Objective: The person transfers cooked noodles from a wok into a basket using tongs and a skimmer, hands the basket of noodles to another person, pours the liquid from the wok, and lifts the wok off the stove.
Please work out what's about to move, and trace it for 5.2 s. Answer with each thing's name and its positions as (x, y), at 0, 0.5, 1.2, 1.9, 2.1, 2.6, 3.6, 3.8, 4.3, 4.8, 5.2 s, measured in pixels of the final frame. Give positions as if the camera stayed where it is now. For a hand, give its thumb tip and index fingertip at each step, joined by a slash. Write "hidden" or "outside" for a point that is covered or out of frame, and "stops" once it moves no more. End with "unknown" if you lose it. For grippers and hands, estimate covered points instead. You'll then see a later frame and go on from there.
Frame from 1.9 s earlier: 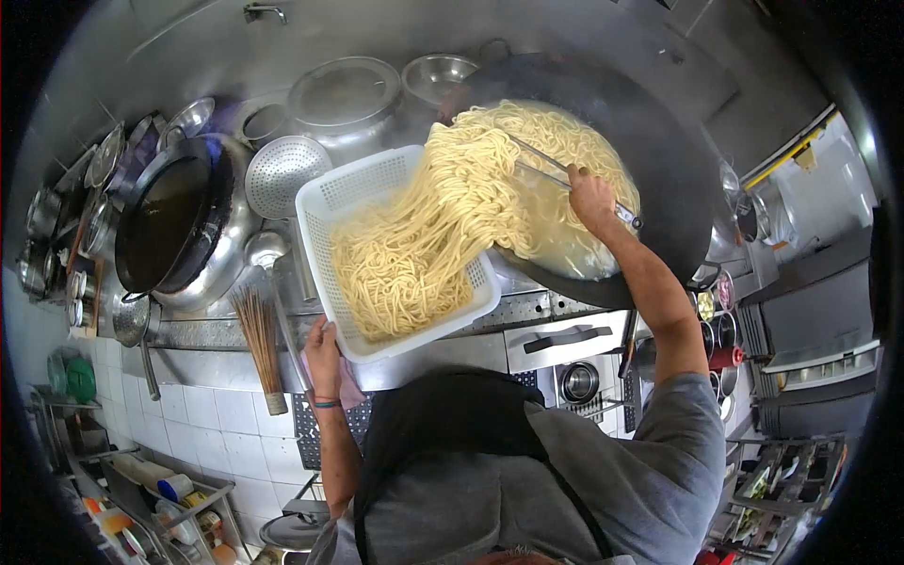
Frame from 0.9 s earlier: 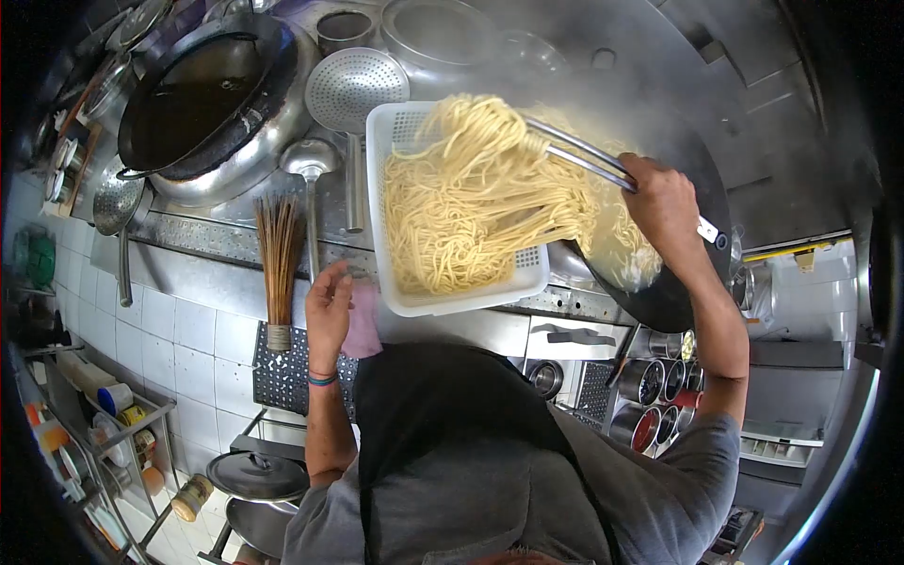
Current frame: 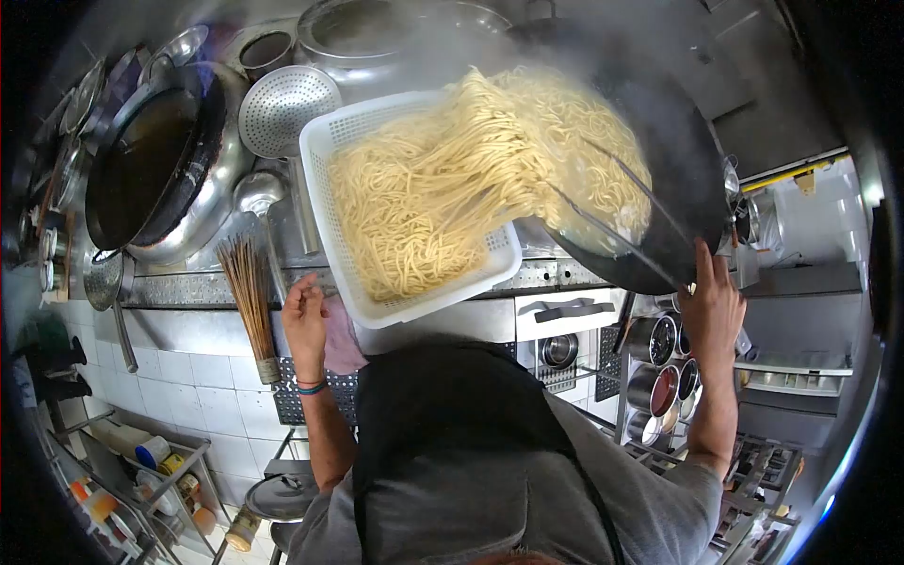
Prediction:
long metal tongs: (643, 229) (592, 227) (593, 201) (592, 195) (588, 199) (487, 221) (662, 220) (624, 182) (627, 157) (568, 167) (653, 194)
cooked yellow noodles: (473, 177) (498, 171) (472, 165) (482, 170) (471, 170) (426, 214) (484, 184) (491, 177) (484, 174) (433, 195) (432, 196)
left hand: (315, 290)/(316, 277) (325, 283)/(325, 267) (317, 317)/(314, 302) (336, 302)/(338, 290) (323, 303)/(326, 289) (304, 305)/(305, 291) (333, 283)/(333, 268) (334, 298)/(334, 283) (302, 343)/(301, 331) (290, 309)/(291, 295) (282, 316)/(283, 304)
right hand: (695, 289)/(703, 241) (626, 272)/(624, 238) (635, 244)/(632, 204) (618, 230)/(618, 205) (621, 232)/(618, 201) (529, 228)/(505, 202) (677, 256)/(687, 228) (632, 209)/(641, 193) (638, 185)/(642, 184) (611, 190)/(605, 170) (721, 249)/(721, 201)

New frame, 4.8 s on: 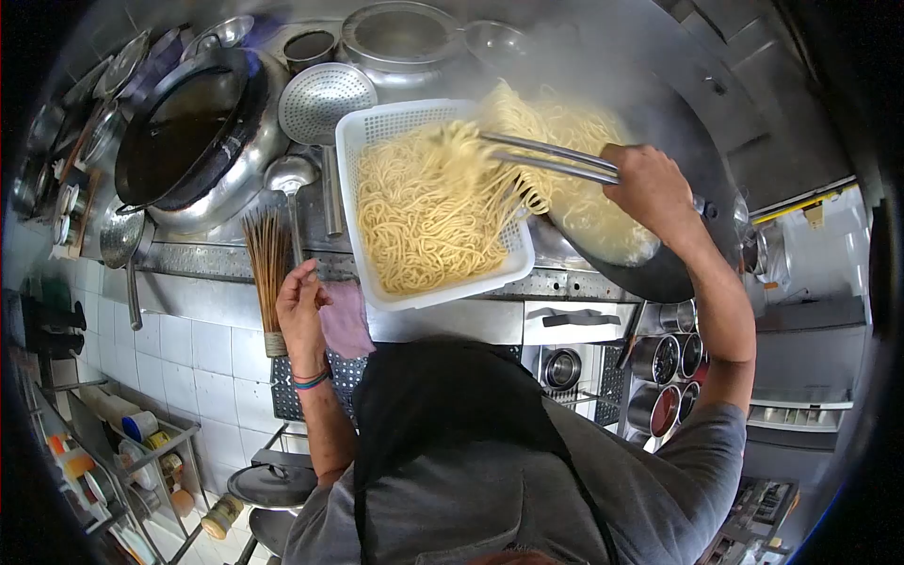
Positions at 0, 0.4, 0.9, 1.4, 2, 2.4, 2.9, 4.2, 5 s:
long metal tongs: (582, 164) (659, 196) (593, 184) (593, 177) (656, 193) (650, 203) (606, 177) (718, 261) (574, 222)
cooked yellow noodles: (459, 184) (456, 188) (481, 179) (465, 173) (450, 200) stops
left hand: (311, 276)/(313, 263) (301, 284)/(304, 273) (326, 258)/(327, 244) (305, 293)/(308, 282) (312, 279)/(313, 268) (354, 266)/(357, 252) (315, 299)/(317, 285) (519, 338)/(524, 325) (491, 323)/(480, 290)
right hand: (619, 185)/(615, 168) (721, 247)/(721, 201) (619, 214)/(621, 198) (628, 207)/(628, 182) (720, 224)/(699, 171) (710, 236)/(691, 178) (662, 191)/(643, 146) (680, 277)/(674, 254) (473, 323)/(488, 256)

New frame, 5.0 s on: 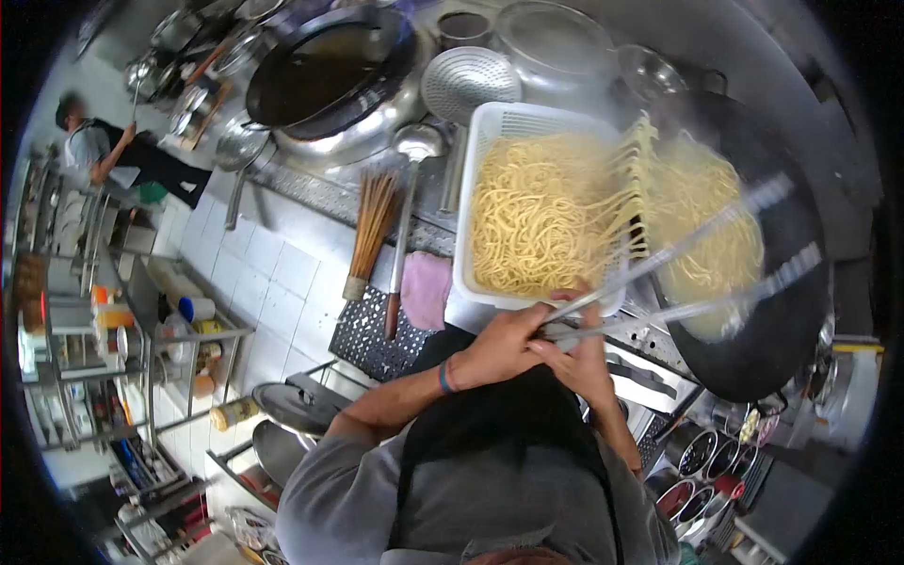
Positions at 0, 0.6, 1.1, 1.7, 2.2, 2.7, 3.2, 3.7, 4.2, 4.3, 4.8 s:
long metal tongs: (667, 282) (639, 307) (690, 496) hidden hidden hidden hidden hidden hidden hidden hidden
left hand: (554, 348)/(557, 313) (533, 351)/(534, 337) (598, 494)/(630, 471) unknown
right hand: (537, 342)/(576, 284) (545, 390)/(570, 368) (550, 539)/(556, 540) outside outside outside outside outside (575, 464)/(587, 458) (565, 451)/(575, 443) (596, 400)/(600, 389)

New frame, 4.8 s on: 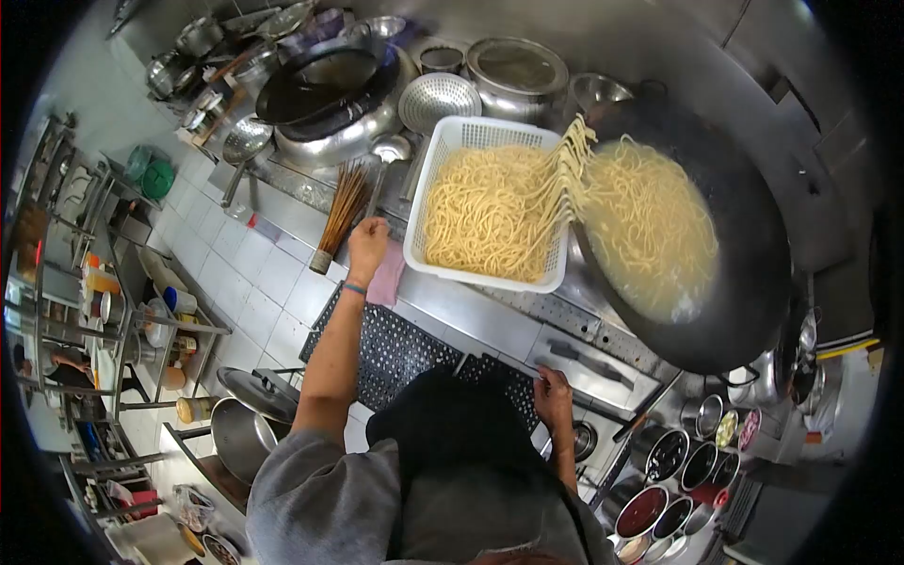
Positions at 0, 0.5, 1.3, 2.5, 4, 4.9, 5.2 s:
large perforated steel skimmer: (436, 110) (436, 106) (544, 96) (678, 185) (541, 130) (728, 266) (700, 262)
cooked yellow noodles: (497, 209) (497, 209) (497, 209) (543, 205) (489, 198) stops
left hand: (382, 222)/(382, 223) (416, 173)/(414, 183) (499, 274)/(506, 258) (331, 282)/(336, 281) (355, 243)/(360, 239) (384, 251)/(389, 249) (379, 248)/(384, 246)
right hand: (540, 379)/(544, 368) (545, 358)/(547, 347) (491, 218)/(502, 200) (681, 232)/(675, 238) (565, 204)/(576, 198) (724, 320)/(725, 330) (706, 319)/(704, 328)

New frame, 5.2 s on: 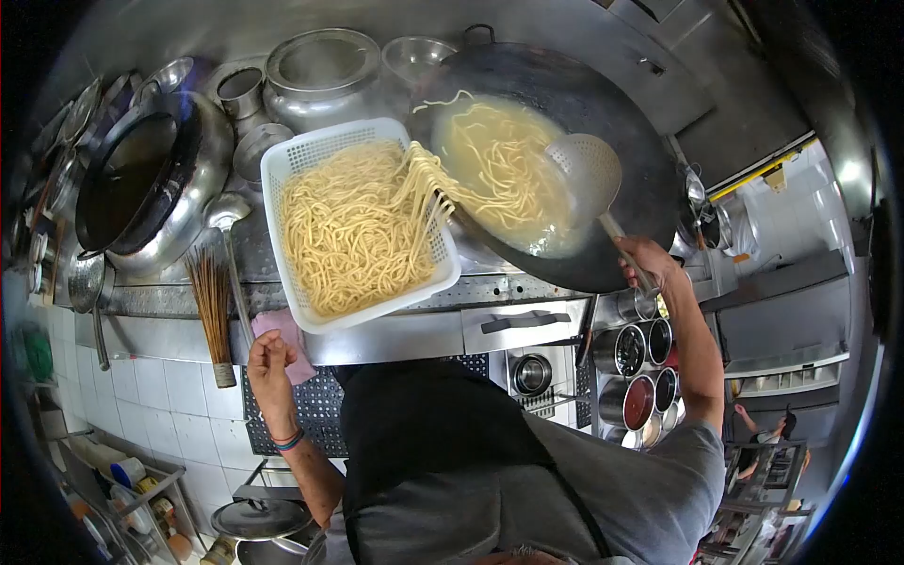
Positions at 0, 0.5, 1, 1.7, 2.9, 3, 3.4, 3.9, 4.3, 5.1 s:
large perforated steel skimmer: (590, 191) (545, 199) (512, 182) (417, 166) (605, 151) (597, 147) (568, 132) (516, 128) (495, 129) (421, 138)
cooked yellow noodles: (359, 226) (359, 226) (401, 204) (364, 202) (357, 230) (357, 230) (357, 230) (357, 230) (357, 230) (362, 218)
left hand: (277, 341)/(280, 335) (274, 335)/(276, 329) (270, 339)/(271, 332) (259, 348)/(261, 340) (281, 339)/(283, 332) (279, 343)/(281, 336) (270, 355)/(271, 349) (270, 362)/(272, 357) (273, 351)/(275, 346) (282, 342)/(282, 335)
right hand: (618, 240)/(618, 247) (586, 244)/(572, 253) (566, 232)/(546, 240) (484, 230)/(484, 235) (603, 194)/(604, 199) (593, 187)/(593, 191) (569, 174)/(564, 177) (533, 168)/(533, 175) (531, 177)/(520, 181) (492, 227)/(484, 210)

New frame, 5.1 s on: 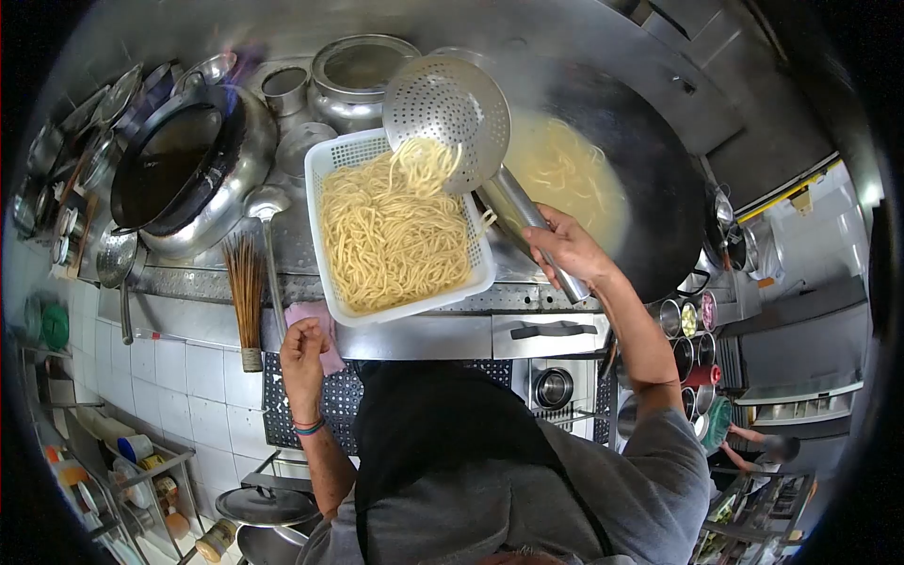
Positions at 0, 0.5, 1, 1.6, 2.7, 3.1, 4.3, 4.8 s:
large perforated steel skimmer: (466, 144) (636, 151) (624, 161) (578, 162) (523, 159) (464, 147) (599, 237) (560, 210)
left hand: (317, 330)/(317, 322) (314, 347)/(315, 342) (329, 327)/(331, 320) (323, 335)/(326, 331) (323, 326)/(324, 320) (319, 334)/(321, 327) (335, 317)/(337, 311) (327, 319)/(329, 313)
right hand: (529, 231)/(523, 216) (637, 208)/(639, 206) (631, 208)/(630, 211) (604, 212)/(605, 217) (592, 229)/(569, 228) (529, 242)/(527, 217) (647, 279)/(642, 287) (621, 263)/(600, 266)

